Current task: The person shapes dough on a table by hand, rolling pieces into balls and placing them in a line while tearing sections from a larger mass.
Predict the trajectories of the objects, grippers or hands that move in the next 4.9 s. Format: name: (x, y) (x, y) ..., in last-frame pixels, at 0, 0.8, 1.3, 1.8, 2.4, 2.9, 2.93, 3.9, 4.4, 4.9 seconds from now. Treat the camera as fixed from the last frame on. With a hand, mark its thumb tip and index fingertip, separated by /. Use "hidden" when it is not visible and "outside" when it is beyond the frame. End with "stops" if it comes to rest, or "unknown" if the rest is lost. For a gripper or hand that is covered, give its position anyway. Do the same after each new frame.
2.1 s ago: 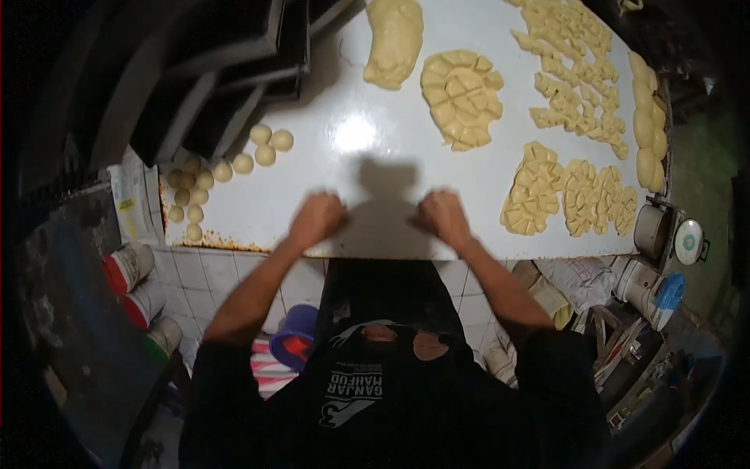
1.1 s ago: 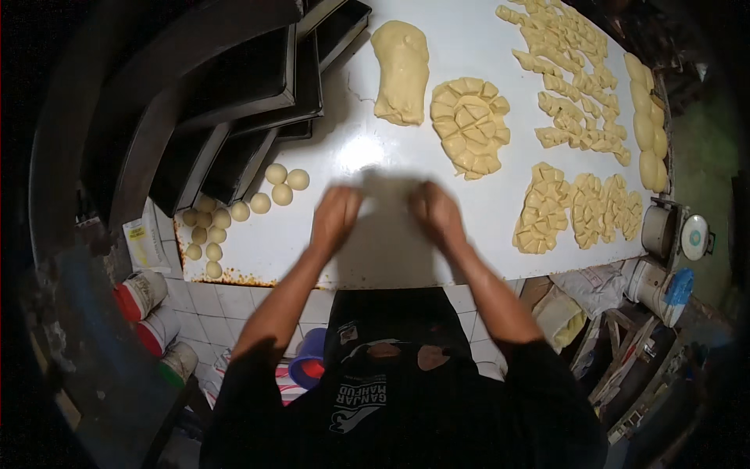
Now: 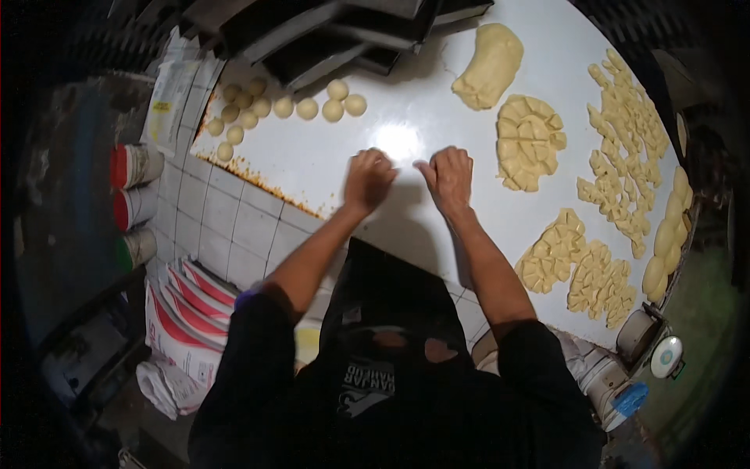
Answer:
dough ball: (443, 171) (290, 123) (269, 126) stops
dough ball: (374, 174) (326, 207) (254, 136) stops
dough ball: hidden hidden hidden hidden (466, 232) (477, 237) (477, 236) (442, 239) (485, 181) (431, 261)
dough ball: hidden hidden hidden hidden hidden (460, 214) (458, 209) (398, 222) (374, 173) (466, 79)
left hand: (394, 190)/(389, 187) (345, 215)/(342, 201) (338, 190)/(310, 156) (492, 214)/(489, 187) (446, 249)/(457, 240) (472, 220)/(471, 217) (474, 218)/(471, 215) (417, 215)/(416, 208) (394, 199)/(397, 189) (478, 90)/(476, 84)
right hand: (419, 179)/(435, 178) (289, 137)/(298, 109) (422, 218)/(434, 208) (526, 191)/(539, 175) (464, 236)/(473, 219) (472, 241)/(478, 227) (473, 241)/(478, 228) (434, 225)/(449, 223) (474, 170)/(478, 163) (422, 244)/(426, 242)

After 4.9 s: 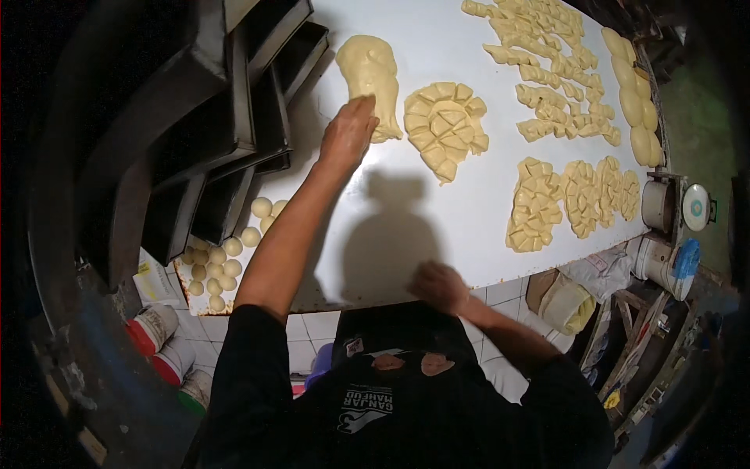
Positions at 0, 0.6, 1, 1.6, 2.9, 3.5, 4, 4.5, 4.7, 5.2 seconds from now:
dough ball: (431, 283) (426, 253) (411, 147) (432, 243) (305, 201) stops
dough ball: (356, 120) (372, 271) (359, 257) (336, 273) (342, 268) (386, 224) (377, 249) (360, 242) (381, 254) (251, 258)
left hand: (373, 122)/(369, 117) (385, 262)/(379, 255) (374, 248)/(370, 244) (367, 262)/(357, 255) (361, 267)/(356, 259) (359, 315)/(345, 304) (351, 322)/(340, 312) (364, 330)/(355, 320) (354, 328)/(344, 318) (284, 289)/(261, 280)
right hand: (414, 276)/(417, 272) (410, 244)/(418, 239) (386, 158)/(388, 152) (412, 254)/(415, 247) (316, 197)/(322, 175) (364, 240)/(370, 231) (361, 249)/(364, 239) (356, 237)/(348, 212) (383, 266)/(375, 239) (279, 266)/(274, 249)

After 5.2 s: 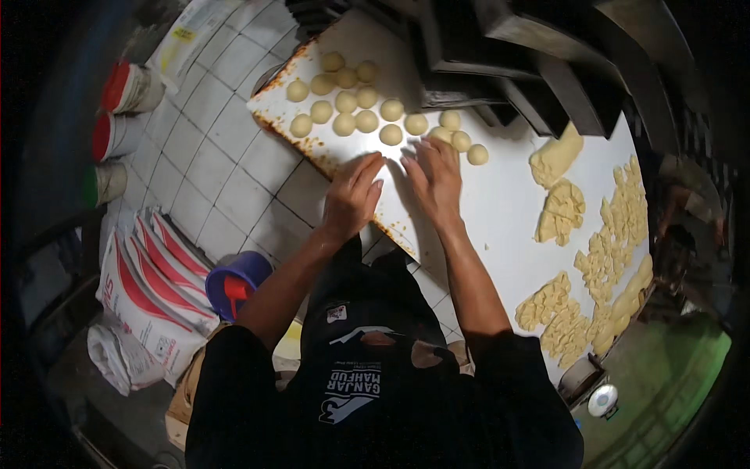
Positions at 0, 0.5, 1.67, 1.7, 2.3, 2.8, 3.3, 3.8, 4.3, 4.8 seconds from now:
dough ball: hidden hidden (509, 247) (512, 238) (528, 240) (499, 253) (494, 246) (515, 218) (490, 158) (490, 158)
dough ball: hidden hidden (449, 197) (462, 201) (465, 195) (429, 214) (444, 237) (436, 200) (468, 230) (490, 199)
left hand: (383, 186)/(384, 159) (489, 225)/(491, 207) (451, 230)/(448, 225) (467, 226)/(465, 222) (485, 202)/(489, 197) (455, 233)/(459, 220) (462, 237)/(457, 229) (456, 220)/(456, 211) (460, 254)/(465, 217) (434, 239)/(429, 211)
right hand: (410, 167)/(426, 152) (530, 231)/(542, 228) (472, 262)/(483, 257) (477, 248)/(489, 246) (517, 228)/(520, 227) (481, 250)/(485, 247) (481, 239)/(491, 239) (502, 211)/(513, 198) (471, 225)/(474, 217) (471, 203)/(480, 201)

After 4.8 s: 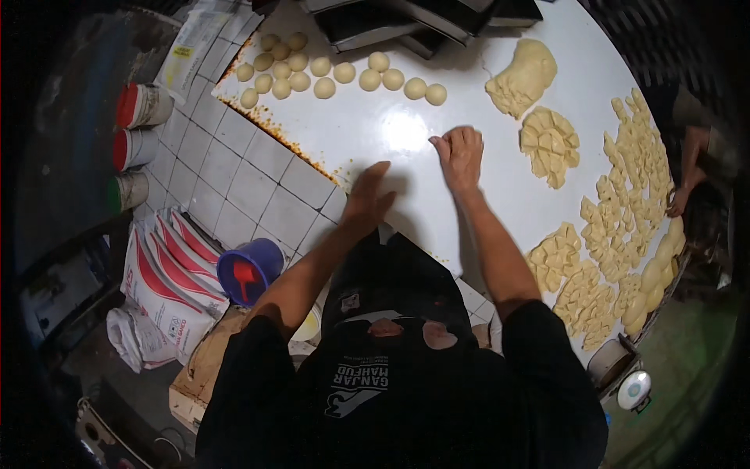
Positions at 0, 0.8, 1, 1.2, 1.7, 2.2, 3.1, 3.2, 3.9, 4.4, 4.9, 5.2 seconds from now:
dough ball: (457, 148) (346, 97) stops
dough ball: hidden hidden hidden hidden (523, 179) (460, 250) (471, 244) (480, 214) (488, 183) (496, 214) (383, 102) (383, 102)
dough ball: hidden hidden hidden (513, 211) (438, 196) (403, 207) (409, 199) (397, 179) (432, 160) (402, 182) (318, 128) (331, 111)
left hand: (393, 193)/(384, 163) (433, 178)/(435, 159) (487, 179)/(489, 163) (508, 221)/(501, 199) (436, 211)/(443, 186) (416, 209)/(414, 201) (424, 198)/(417, 188) (417, 193)/(412, 185) (442, 180)/(438, 175) (419, 191)/(417, 184) (345, 140)/(348, 120) (437, 176)/(438, 148)
right hand: (433, 153)/(444, 150) (486, 207)/(495, 206) (547, 189)/(560, 189) (502, 222)/(510, 215) (508, 184)/(511, 179) (445, 237)/(455, 233) (463, 231)/(469, 231) (456, 215)/(461, 214) (466, 186)/(478, 186) (486, 212)/(496, 199) (402, 180)/(417, 167) (539, 174)/(559, 173)

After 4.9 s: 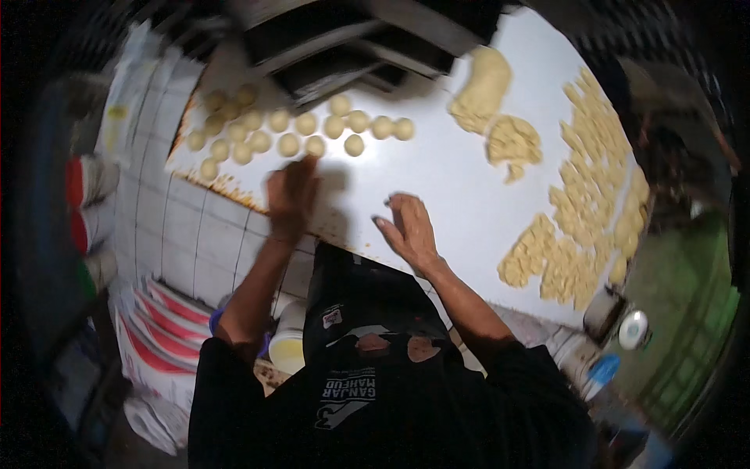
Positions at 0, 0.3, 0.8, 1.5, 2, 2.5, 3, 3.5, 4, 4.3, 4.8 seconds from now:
dough ball: (293, 183) (304, 162) stops
dough ball: hidden hidden hidden (485, 224) (465, 250) (484, 215) (471, 205) (452, 233) (454, 200) (461, 197) (455, 199)
dough ball: hidden (519, 170) (432, 241) (430, 243) (392, 216) (464, 129) (384, 198) (385, 233) (407, 206) (401, 198) (359, 212)
left hand: (322, 187)/(321, 166) (421, 207)/(416, 177) (453, 247)/(454, 223) (437, 251)/(445, 242) (409, 225)/(411, 215) (470, 138)/(470, 128) (398, 232)/(400, 219) (404, 228)/(401, 226) (424, 211)/(418, 207) (413, 206)/(412, 200) (384, 209)/(380, 200)
right hand: (387, 217)/(400, 201) (511, 177)/(529, 171) (514, 168)/(517, 153) (455, 229)/(471, 227) (449, 242)/(459, 233) (461, 210)/(472, 211) (446, 211)/(456, 212) (435, 231)/(445, 224) (436, 204)/(448, 202) (441, 201)/(453, 195) (452, 202)/(447, 190)

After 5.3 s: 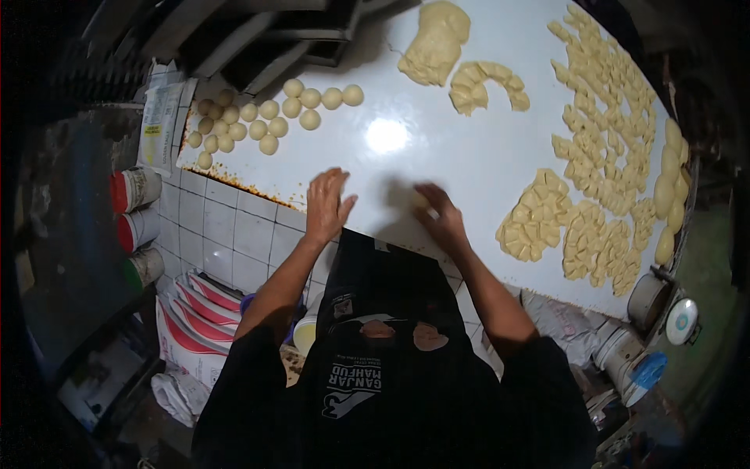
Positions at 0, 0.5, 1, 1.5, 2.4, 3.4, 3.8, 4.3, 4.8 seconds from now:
dough ball: (423, 203) (327, 123) stops
dough ball: (329, 195) (328, 159) (432, 210) (416, 164) (413, 162) (292, 136) stops
dough piece: hidden hidden hidden hidden hidden hidden (461, 163) (319, 204) (332, 182)
dough piece: hidden hidden hidden hidden hidden hidden hidden (442, 151) (437, 220)
left hand: (349, 194)/(345, 177) (340, 168)/(322, 140) (320, 203)/(317, 187) (402, 155)/(408, 157) (307, 220)/(304, 208) (401, 155)/(379, 134) (437, 185)/(436, 176) (336, 209)/(342, 188) (354, 196)/(353, 185)
right hand: (416, 210)/(422, 185) (375, 145)/(379, 132) (412, 208)/(417, 200) (419, 167)/(420, 156) (399, 156)/(408, 143) (453, 138)/(457, 129) (456, 179)/(463, 164) (434, 158)/(446, 162) (410, 211)/(425, 202)

